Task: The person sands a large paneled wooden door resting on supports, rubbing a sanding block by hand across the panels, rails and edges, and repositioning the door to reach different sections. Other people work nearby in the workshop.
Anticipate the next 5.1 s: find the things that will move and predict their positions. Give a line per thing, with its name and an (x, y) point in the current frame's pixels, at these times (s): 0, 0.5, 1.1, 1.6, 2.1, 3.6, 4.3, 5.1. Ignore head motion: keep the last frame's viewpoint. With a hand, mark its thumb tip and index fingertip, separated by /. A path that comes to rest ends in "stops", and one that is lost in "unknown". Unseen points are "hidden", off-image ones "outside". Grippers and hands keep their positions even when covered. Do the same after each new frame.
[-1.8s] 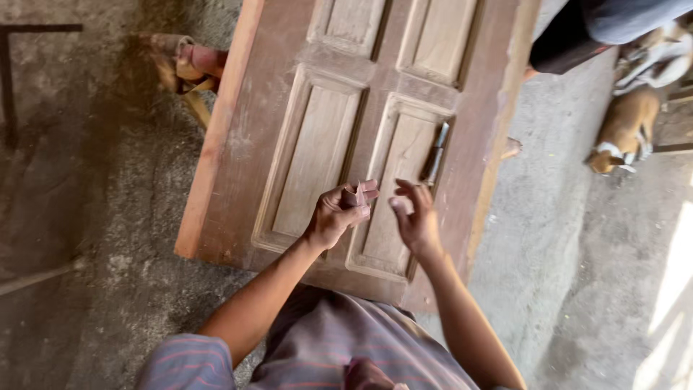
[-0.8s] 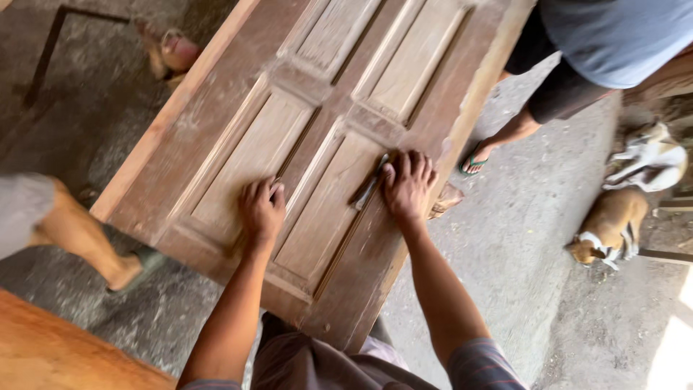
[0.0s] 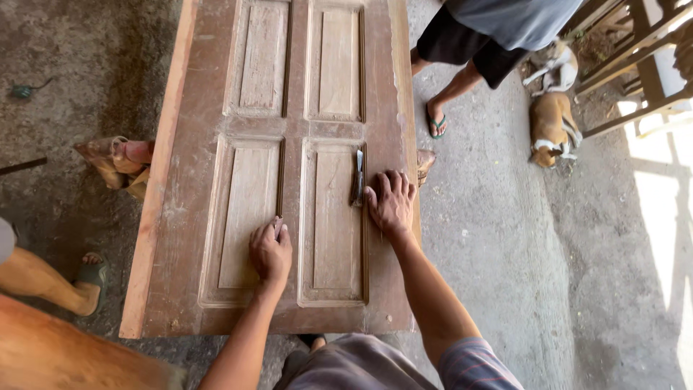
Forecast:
left hand: (282, 225)/(278, 219) (284, 232)/(277, 222) (285, 232)/(279, 221) (288, 232)/(280, 222) (288, 233)/(280, 222) (287, 220)/(286, 214) (289, 214)/(288, 210) (290, 167)/(288, 167)
right hand: (367, 190)/(380, 174) (367, 190)/(382, 175) (369, 192)/(383, 178) (369, 192)/(383, 177) (369, 192)/(384, 178) (372, 195)/(386, 181) (374, 198)/(389, 183) (376, 200)/(390, 185)

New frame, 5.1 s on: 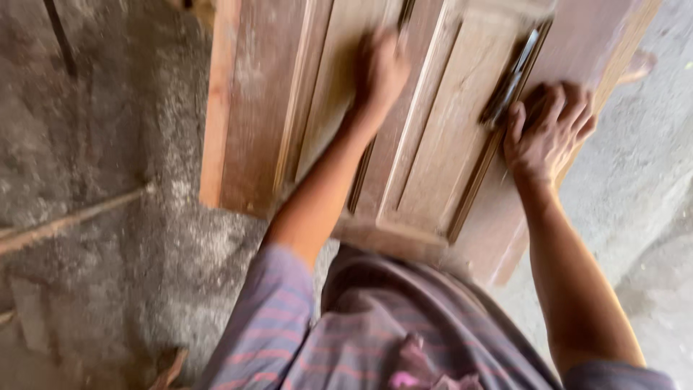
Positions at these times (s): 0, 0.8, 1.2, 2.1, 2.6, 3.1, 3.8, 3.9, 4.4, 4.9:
folded reddish-brown sandpaper: hidden hidden hidden (309, 231) (225, 220) (183, 169) (227, 147) (254, 170) (370, 216) (370, 212)
left hand: (410, 23)/(407, 22) (404, 34)/(403, 27) (330, 212)/(331, 205) (299, 239)/(281, 227) (229, 253)/(192, 218) (179, 178)/(176, 170) (218, 145)/(236, 134) (226, 138)/(246, 117) outside outside
right hand: (518, 108)/(551, 88) (517, 108)/(547, 91) (519, 96)/(546, 78) (331, 234)/(326, 230) (240, 226)/(249, 223) (189, 176)/(192, 169) (229, 155)/(235, 141) (257, 171)/(265, 162) (365, 212)/(367, 220) (373, 203)/(374, 209)

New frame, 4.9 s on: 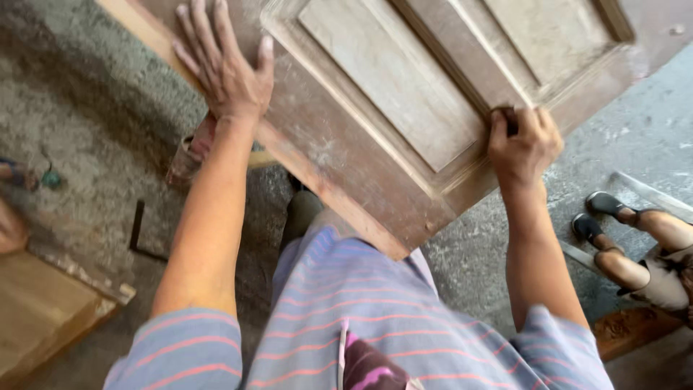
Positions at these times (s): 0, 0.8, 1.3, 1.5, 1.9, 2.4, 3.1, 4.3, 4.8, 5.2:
folded reddish-brown sandpaper: (506, 118) (474, 99) (502, 121) (469, 79) (477, 89) (510, 92) (455, 46) (426, 5) (445, 41) outside
left hand: (264, 42)/(213, 2) (264, 43)/(212, 7) (266, 39)/(213, 7) (266, 45)/(215, 11) (271, 42)/(219, 5) (272, 39)/outside (277, 29)/outside (277, 35)/outside (279, 44)/outside (281, 46)/(230, 2)
right hand: (497, 109)/(506, 111) (479, 103)/(488, 114) (489, 102)/(491, 97) (470, 86)/(474, 87) (480, 91)/(486, 101) (494, 74)/(497, 79) (445, 30)/(453, 35) (420, 14)/(433, 23) (423, 14)/(437, 24) outside

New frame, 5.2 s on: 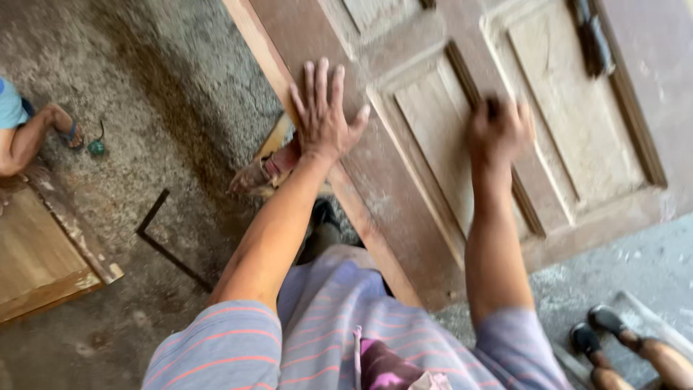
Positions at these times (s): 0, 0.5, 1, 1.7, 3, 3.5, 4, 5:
folded reddish-brown sandpaper: (492, 107) (468, 64) (471, 57) (458, 49) (514, 170) (535, 226) (536, 216) (528, 212)
right hand: (484, 97)/(490, 98) (467, 74)/(476, 78) (462, 55)/(472, 55) (466, 62)/(471, 68) (510, 153)/(516, 162) (533, 212)/(540, 219) (539, 224)/(545, 233) (528, 209)/(537, 216)

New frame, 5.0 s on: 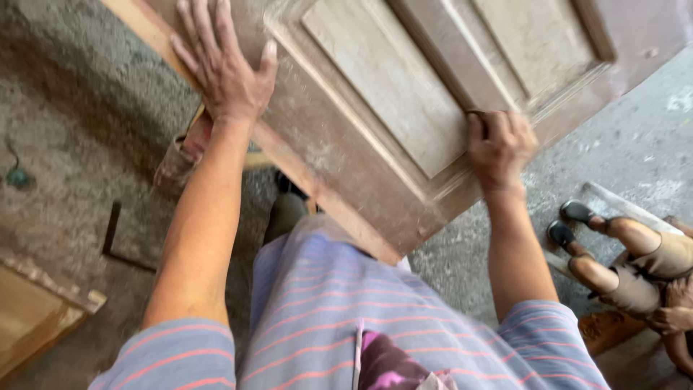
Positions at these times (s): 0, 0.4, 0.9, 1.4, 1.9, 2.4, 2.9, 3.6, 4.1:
folded reddish-brown sandpaper: (479, 119) (467, 102) (468, 103) (438, 60) (423, 34) (428, 34) (434, 35) (369, 180) (259, 125)
left hand: (270, 43)/outside (268, 40)/outside (271, 44)/outside (269, 42)/outside (274, 43)/outside (280, 45)/outside (283, 39)/outside (383, 201)/(367, 162) (276, 119)/(267, 92)
right hand: (478, 115)/(488, 121) (468, 103)/(479, 112) (457, 84)/(467, 94) (446, 65)/(454, 75) (425, 34)/(433, 41) (416, 11)/(419, 15) (423, 21)/(433, 37) (363, 180)/(375, 166) (436, 70)/(462, 47)

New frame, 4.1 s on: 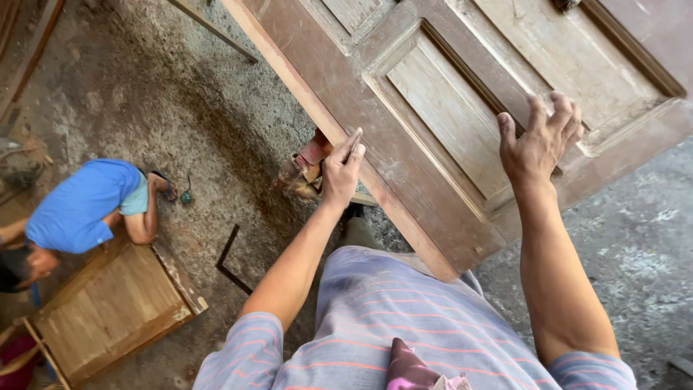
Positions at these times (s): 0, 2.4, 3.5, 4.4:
folded reddish-brown sandpaper: (350, 149) (372, 78) (376, 72) (382, 71)
left hand: (362, 145)/(359, 127) (369, 84)/(367, 85) (373, 79)/(369, 84) (374, 80)/(368, 82)
right hand: (501, 115)/(527, 97) (515, 157)/(529, 156) (517, 155)/(546, 134) (513, 153)/(542, 137)

